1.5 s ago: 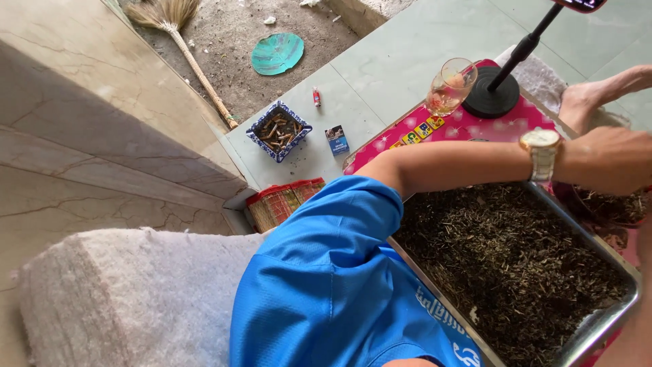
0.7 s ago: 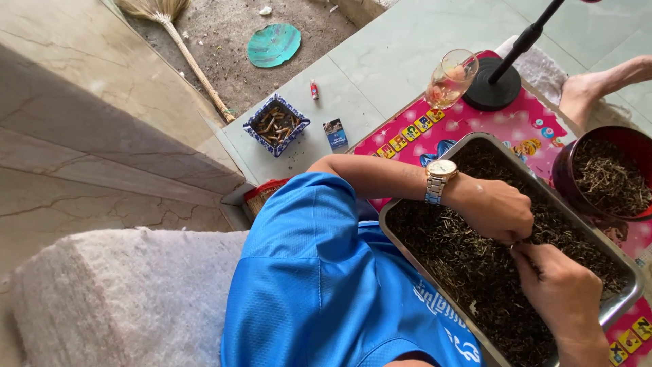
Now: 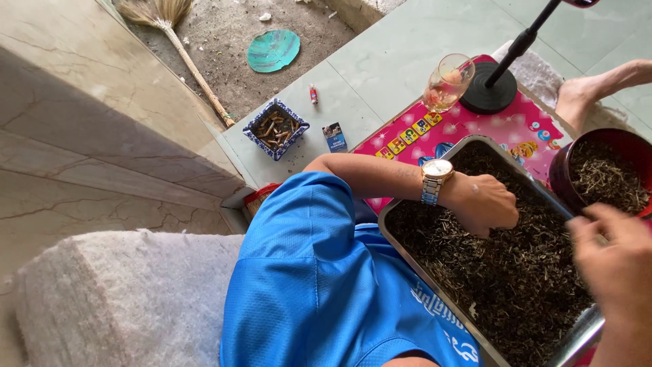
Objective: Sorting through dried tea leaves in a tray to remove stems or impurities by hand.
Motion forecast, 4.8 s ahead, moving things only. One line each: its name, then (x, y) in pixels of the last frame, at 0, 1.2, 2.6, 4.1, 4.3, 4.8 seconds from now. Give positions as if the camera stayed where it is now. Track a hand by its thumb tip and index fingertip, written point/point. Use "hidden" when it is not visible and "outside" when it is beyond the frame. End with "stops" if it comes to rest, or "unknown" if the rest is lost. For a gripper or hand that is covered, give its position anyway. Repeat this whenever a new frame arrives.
left hand: (483, 223)/(484, 221) (497, 229)/(503, 223) (520, 229)/(515, 227) (483, 227)/(493, 219) (486, 228)/(494, 230) (497, 238)/(510, 239)
right hand: (588, 221)/(598, 211) (592, 220)/(593, 215) (513, 265)/(520, 255) (512, 259)/(516, 253) (505, 260)/(511, 252) (521, 257)/(528, 246)

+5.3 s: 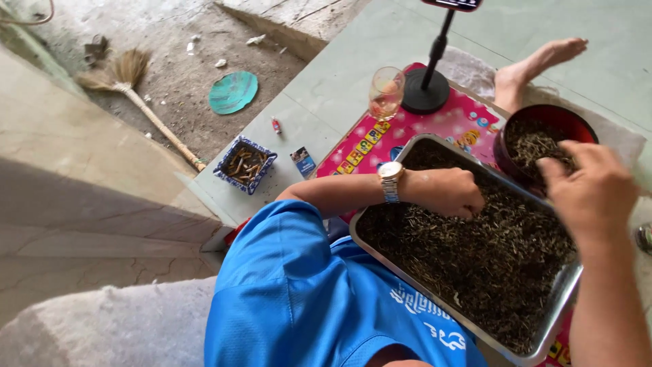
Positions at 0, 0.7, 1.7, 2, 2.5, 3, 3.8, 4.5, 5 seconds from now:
left hand: (467, 218)/(467, 214) (563, 151)/(564, 145) (462, 219)/(465, 215) (464, 218)/(468, 215) (463, 215)/(466, 210) (469, 212)/(471, 210) (517, 176)/(511, 174) (466, 208)/(469, 208) (474, 210)/(471, 205)
right hand: (551, 157)/(571, 144) (487, 231)/(492, 217) (478, 239)/(484, 236) (487, 232)/(488, 234) (529, 184)/(542, 170) (480, 227)/(483, 225) (480, 229)/(482, 221) (493, 220)/(494, 219) (494, 218)/(498, 222)

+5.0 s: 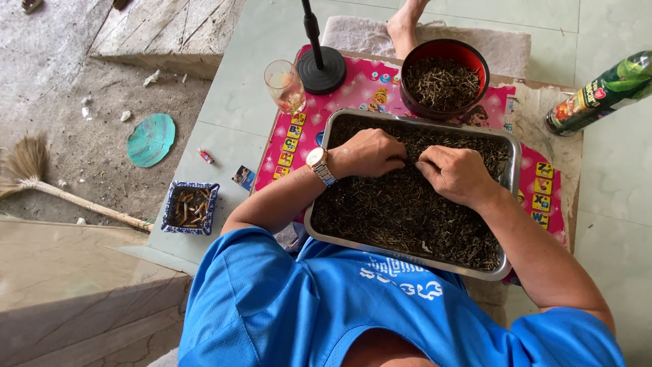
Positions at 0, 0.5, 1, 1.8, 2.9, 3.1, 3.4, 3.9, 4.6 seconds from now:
left hand: (401, 163)/(397, 160) (397, 166)/(395, 161) (400, 173)/(398, 164) (396, 170)/(394, 163) (431, 124)/(434, 113) (394, 169)/(397, 157) (381, 190)/(388, 184) (398, 196)/(398, 191) (391, 191)/(390, 187)
right hand: (419, 163)/(424, 165) (436, 97)/(444, 78) (420, 172)/(425, 166) (417, 178)/(423, 170) (416, 186)/(414, 184) (416, 185)/(425, 179) (411, 194)/(425, 189) (413, 192)/(426, 193) (416, 190)/(427, 189)

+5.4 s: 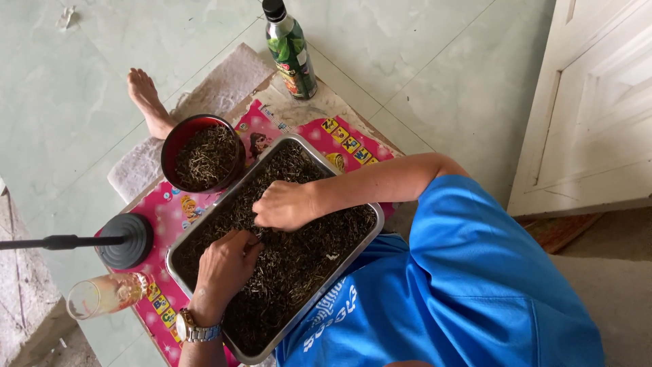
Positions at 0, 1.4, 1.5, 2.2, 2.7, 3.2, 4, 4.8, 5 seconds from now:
pile of dark dried tea leaves: (277, 248) (262, 225) (260, 224) (264, 225) (255, 228) (261, 245) stops
left hand: (257, 249)/(251, 247) (247, 250)/(217, 220) (271, 265)/(235, 215) (246, 241)/(236, 203) (233, 222)/(229, 213) (239, 223)/(236, 219) (200, 171)/(196, 165) (231, 220)/(228, 219) (225, 219)/(224, 219)
right hand: (273, 215)/(277, 217) (273, 203)/(271, 174) (271, 237)/(256, 188) (281, 190)/(249, 186) (261, 190)/(255, 183) (211, 154)/(213, 154) (247, 211)/(249, 206) (245, 221)/(244, 210) (249, 214)/(247, 208)

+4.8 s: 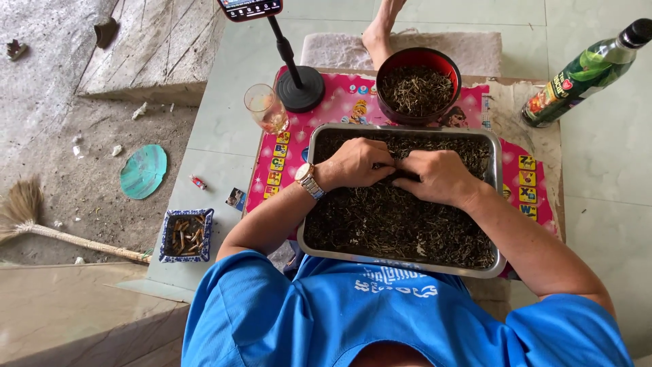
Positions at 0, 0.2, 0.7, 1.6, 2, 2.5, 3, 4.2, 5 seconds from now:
left hand: (390, 171)/(388, 167) (391, 166)/(388, 165) (403, 101)/(406, 92) (364, 197)/(365, 191) (372, 196)/(374, 193) (379, 189)/(387, 184) (374, 141)/(383, 135) (365, 200)/(366, 198) (411, 131)/(407, 133)
right hand: (397, 181)/(403, 173) (401, 178)/(404, 174) (394, 184)/(399, 181) (393, 204)/(396, 195) (397, 199)/(405, 204) (401, 192)/(406, 191) (412, 148)/(414, 147) (397, 207)/(405, 205) (445, 136)/(442, 143)

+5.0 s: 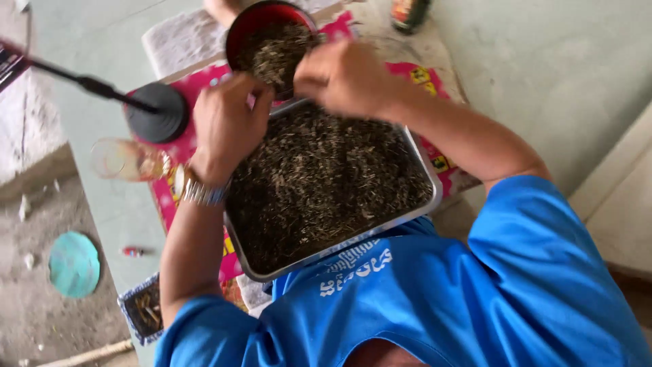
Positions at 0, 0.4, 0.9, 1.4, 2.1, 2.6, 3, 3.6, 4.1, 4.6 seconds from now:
left hand: (266, 92)/(264, 97) (258, 132)/(260, 127) (276, 156)/(274, 146) (278, 166)/(272, 167) (253, 88)/(244, 69) (321, 37)/(302, 56) (321, 19)/(301, 44) (274, 166)/(274, 158) (268, 153)/(267, 148) (247, 108)/(245, 100)
right hand: (303, 79)/(304, 87) (307, 95)/(298, 95) (302, 136)/(302, 137) (300, 149)/(304, 154) (269, 77)/(257, 64) (200, 255)/(156, 219) (254, 323)/(250, 309) (289, 152)/(300, 143) (287, 142)/(294, 137) (265, 95)/(269, 84)

